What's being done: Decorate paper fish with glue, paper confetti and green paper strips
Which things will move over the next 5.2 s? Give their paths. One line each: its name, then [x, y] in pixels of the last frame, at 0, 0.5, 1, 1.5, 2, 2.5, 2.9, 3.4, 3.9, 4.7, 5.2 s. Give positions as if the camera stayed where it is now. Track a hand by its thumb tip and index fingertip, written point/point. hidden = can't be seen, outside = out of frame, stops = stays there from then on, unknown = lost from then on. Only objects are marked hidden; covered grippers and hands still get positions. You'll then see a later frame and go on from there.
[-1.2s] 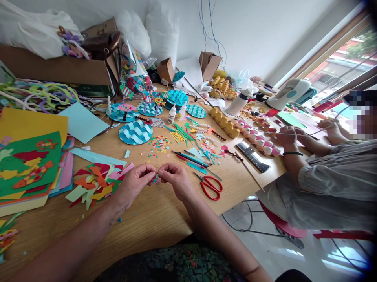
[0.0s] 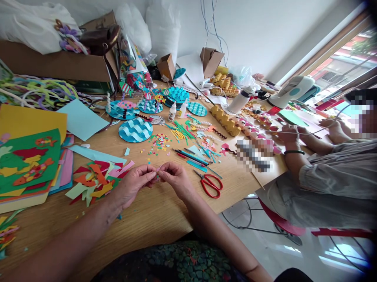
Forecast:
left hand: [158, 173]/[158, 176] [159, 176]/[158, 180] [159, 171]/[158, 175] [152, 169]/[153, 170] [148, 176]/[152, 178] [148, 176]/[152, 178] [148, 176]/[152, 178] [148, 176]/[152, 178] [148, 173]/[159, 172] [152, 171]/[159, 172] [146, 175]/[152, 177]
right hand: [157, 171]/[160, 175] [157, 174]/[160, 177] [159, 172]/[160, 174] [163, 169]/[161, 171] [160, 170]/[159, 172] [161, 171]/[160, 172] [160, 170]/[160, 172] [163, 169]/[161, 169] stops

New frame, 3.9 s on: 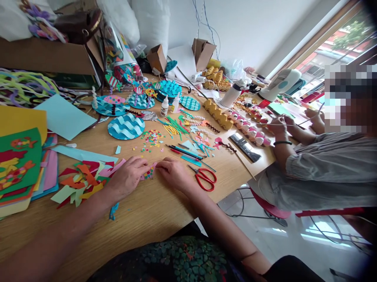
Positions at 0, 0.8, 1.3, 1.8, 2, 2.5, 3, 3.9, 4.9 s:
left hand: [141, 171]/[153, 169] [145, 168]/[153, 169] [139, 173]/[146, 175] [135, 173]/[146, 174] [133, 171]/[143, 170] [133, 193]/[145, 190] [133, 193]/[146, 189] [133, 194]/[146, 188] [127, 182]/[136, 179]
right hand: [160, 167]/[153, 168] [157, 166]/[152, 167] [158, 167]/[153, 165] [151, 165]/[148, 166] [152, 164]/[150, 166] [153, 168]/[145, 171] [152, 169]/[145, 171] [154, 165]/[147, 168] [154, 168]/[152, 168]

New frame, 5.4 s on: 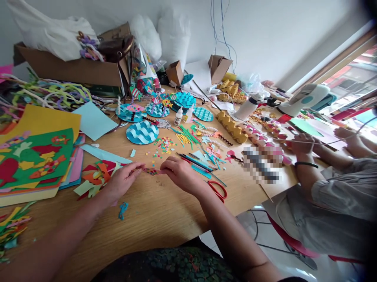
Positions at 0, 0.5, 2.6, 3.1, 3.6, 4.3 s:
pink paper fish with confetti dots: [151, 171] [151, 164] hidden [41, 130] stops
left hand: [143, 169]/[147, 164] [146, 161]/[148, 162] unknown
right hand: [163, 169]/[160, 173] [164, 165]/[163, 165] [158, 169]/[157, 174] [159, 169]/[157, 174] [158, 169]/[159, 174] [155, 190]/[148, 191]

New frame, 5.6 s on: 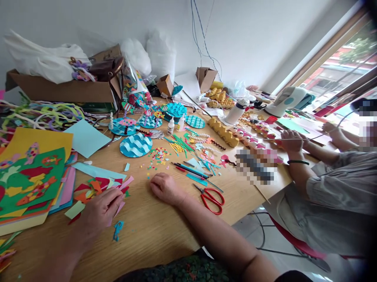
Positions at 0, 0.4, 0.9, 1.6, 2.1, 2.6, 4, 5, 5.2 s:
left hand: [123, 196]/[123, 199] [118, 196]/[119, 197] [120, 203]/[124, 205] [149, 241]/[157, 243] [144, 235]/[158, 228] [135, 237]/[150, 230] [94, 207]/[99, 197] [60, 215]/[66, 203] [65, 214]/[70, 204]
right hand: [152, 185]/[152, 190] [153, 191]/[155, 195] [156, 184]/[151, 181] [151, 196]/[146, 200] [144, 220]/[143, 222] [151, 233]/[145, 236] [162, 229]/[156, 232] [156, 232]/[152, 237] [156, 232]/[152, 237]

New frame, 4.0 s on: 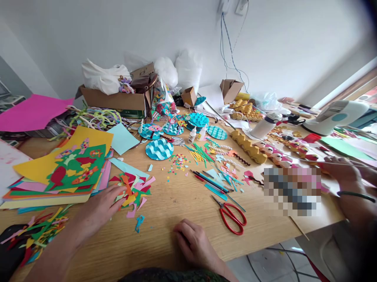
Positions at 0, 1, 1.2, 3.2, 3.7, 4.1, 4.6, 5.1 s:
red paper fish: [58, 175] [58, 175] [58, 175] [53, 179] [94, 170] [160, 196] [169, 199] [173, 199]
left hand: [124, 197]/[126, 190] [99, 198]/[102, 189] [102, 198]/[105, 191] [53, 172]/[57, 168] [90, 168]/[92, 161] [157, 193]/[157, 182] [153, 196]/[158, 191] [162, 215]/[172, 208]
right hand: [179, 233]/[173, 235] [173, 234]/[168, 238] [173, 234]/[168, 238] [173, 230]/[169, 235] [175, 229]/[169, 234] [169, 206]/[168, 198] [179, 199]/[176, 200] [186, 187]/[183, 186]

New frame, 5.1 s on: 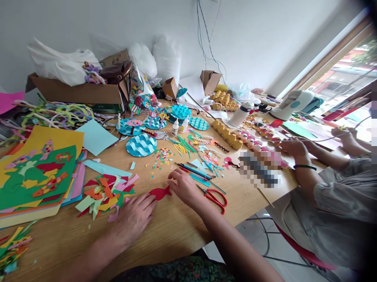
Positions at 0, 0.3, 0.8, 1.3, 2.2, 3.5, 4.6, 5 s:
white glue bottle: [175, 128] [175, 128] [175, 126] [177, 123] [190, 171] [189, 172] [164, 184] [163, 184]
left hand: [148, 212]/[158, 202] [149, 208]/[158, 202] [150, 206]/[158, 201] [154, 207]/[158, 202] [148, 205]/[155, 201] [141, 208]/[153, 203] stops
right hand: [171, 180]/[168, 180] [181, 148]/[181, 143] [172, 132]/[175, 128] [176, 127]/[178, 126] [192, 174]/[194, 170] [190, 176]/[194, 170] [160, 189]/[162, 181] [157, 189]/[161, 183]

